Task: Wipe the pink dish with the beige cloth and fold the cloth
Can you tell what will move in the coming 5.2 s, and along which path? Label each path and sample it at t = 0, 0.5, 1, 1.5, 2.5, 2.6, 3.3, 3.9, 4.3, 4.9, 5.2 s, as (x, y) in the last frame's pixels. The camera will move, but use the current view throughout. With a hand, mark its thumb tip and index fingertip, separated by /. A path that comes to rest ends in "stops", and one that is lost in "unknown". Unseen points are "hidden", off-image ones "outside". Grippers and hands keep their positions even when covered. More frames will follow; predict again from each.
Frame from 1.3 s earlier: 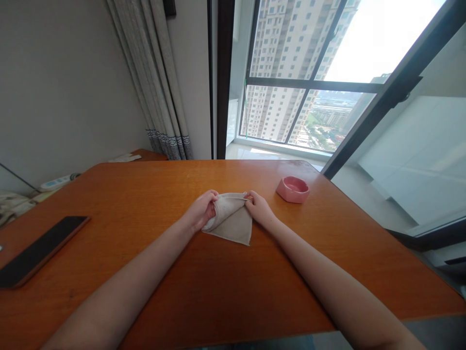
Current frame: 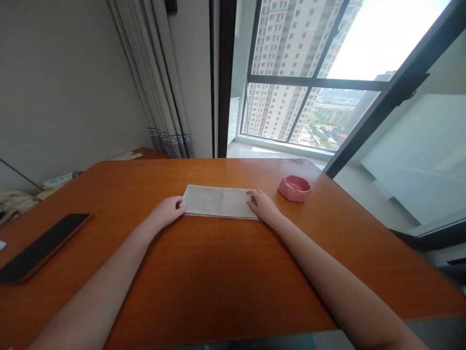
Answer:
beige cloth: (220, 202) (221, 201) (218, 202) (205, 202) (227, 208) (230, 212) (319, 224) stops
left hand: (185, 208)/(180, 211) (208, 212)/(211, 200) (189, 206)/(180, 208) (175, 193)/(172, 188) (224, 216)/(227, 216) (223, 216)/(227, 216) (228, 226)/(230, 220) (224, 232)/(229, 231) stops
right hand: (250, 201)/(247, 195) (234, 206)/(240, 193) (236, 207)/(245, 193) (234, 210)/(236, 197) (229, 216)/(233, 216) (234, 220)/(240, 217) (275, 214)/(261, 201) (222, 228)/(207, 215) stops

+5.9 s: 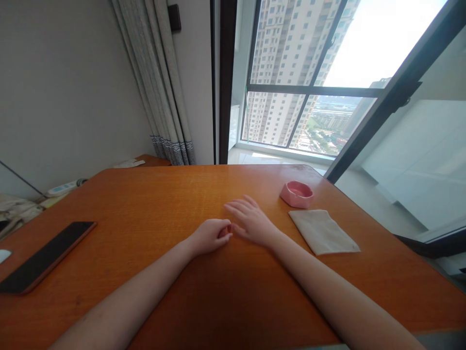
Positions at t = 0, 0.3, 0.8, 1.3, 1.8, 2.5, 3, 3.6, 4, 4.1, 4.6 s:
beige cloth: (323, 231) (323, 231) (323, 231) (323, 231) (323, 231) (315, 234) (277, 232) (216, 236) (122, 240) (124, 240) (115, 245)
pink faceted dish: (297, 193) (298, 191) (298, 192) (231, 202) (167, 192) (157, 195) stops
left hand: (228, 236)/(229, 235) (229, 233)/(227, 236) (229, 233)/(227, 236) (227, 223)/(230, 212) (176, 207)/(167, 203) (165, 207)/(158, 200) (181, 204)/(181, 197) (209, 241)/(205, 240) (120, 250)/(114, 252) (126, 245)/(119, 245) (236, 218)/(238, 215)
right hand: (238, 220)/(227, 204) (279, 197)/(282, 187) (288, 199)/(293, 197) (236, 218)/(238, 220) (245, 213)/(240, 210) (296, 208)/(294, 202) (262, 220)/(264, 214) (266, 198)/(264, 193) (250, 203)/(246, 201) (249, 204)/(245, 203) (244, 216)/(238, 204)

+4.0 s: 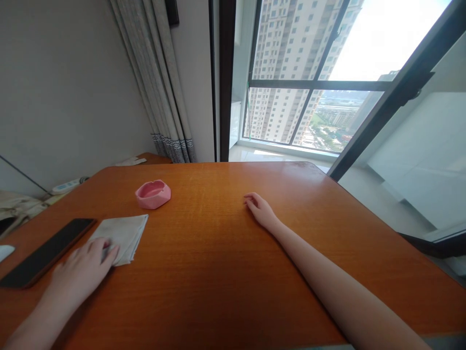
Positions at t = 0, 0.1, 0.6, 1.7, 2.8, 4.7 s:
beige cloth: (119, 238) (120, 238) (110, 243) (110, 243) (110, 243) (236, 212)
pink faceted dish: (153, 193) (153, 193) (153, 193) (153, 193) (238, 200) hidden
left hand: (118, 248)/(112, 249) (123, 243)/(116, 243) (233, 217)/(236, 213) (212, 200)/(215, 191) (242, 215)/(239, 211) (218, 198)/(219, 193)
right hand: (248, 201)/(245, 199) (247, 202)/(244, 201) (242, 214)/(236, 202) (245, 211)/(242, 198) (249, 198)/(244, 195) (250, 197)/(227, 212)

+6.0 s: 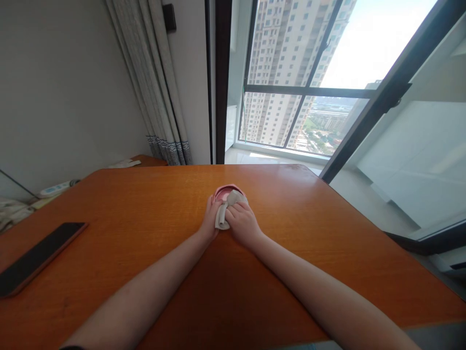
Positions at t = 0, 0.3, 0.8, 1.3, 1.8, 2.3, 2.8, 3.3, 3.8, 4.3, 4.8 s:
beige cloth: (227, 210) (228, 212) (230, 213) (230, 213) (230, 213) (237, 212) (232, 214) (225, 219) (238, 212) (233, 212) (230, 216)
left hand: (222, 201)/(221, 198) (221, 201)/(222, 194) (224, 199)/(220, 188) (231, 198)/(224, 182) (226, 198)/(221, 185) (232, 201)/(219, 184) (229, 198)/(220, 181) (226, 200)/(225, 187) (233, 202)/(223, 188) (228, 200)/(219, 187) (225, 198)/(219, 183)

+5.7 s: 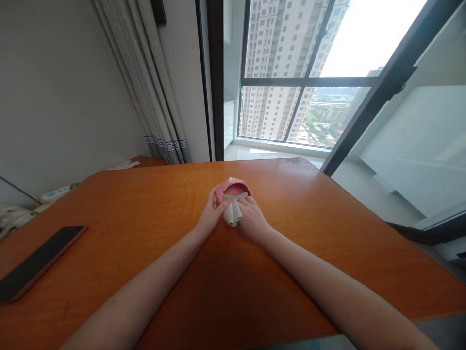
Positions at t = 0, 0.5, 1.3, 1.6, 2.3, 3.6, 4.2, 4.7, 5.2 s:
beige cloth: (233, 209) (227, 214) (231, 214) (227, 217) (228, 217) hidden (230, 204) stops
pink faceted dish: (232, 191) (228, 196) (234, 193) (229, 196) (227, 196) (229, 203) (218, 197) (223, 195) (223, 193)
left hand: (228, 198)/(221, 186) (224, 196)/(222, 184) (233, 199)/(223, 182) (229, 198)/(224, 185) (228, 197)/(224, 184) (224, 197)/(227, 193) (214, 194)/(218, 191) (214, 189)/(225, 188) (220, 193)/(218, 188)
right hand: (232, 213)/(229, 213) (229, 217)/(225, 218) stops

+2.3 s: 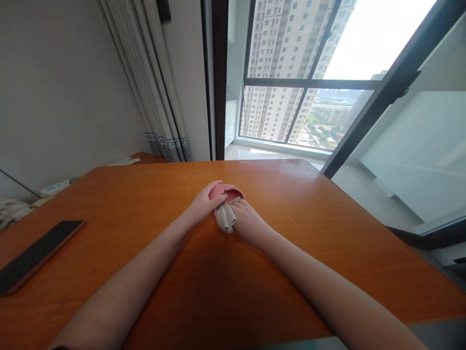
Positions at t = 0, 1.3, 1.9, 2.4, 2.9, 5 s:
beige cloth: (226, 216) hidden (229, 203) (232, 204) (229, 204) (236, 202)
left hand: (227, 195)/(223, 183) (223, 195)/(226, 192) (213, 192)/(218, 190) (213, 188)/(225, 187) (219, 192)/(218, 187) (220, 192)/(218, 190)

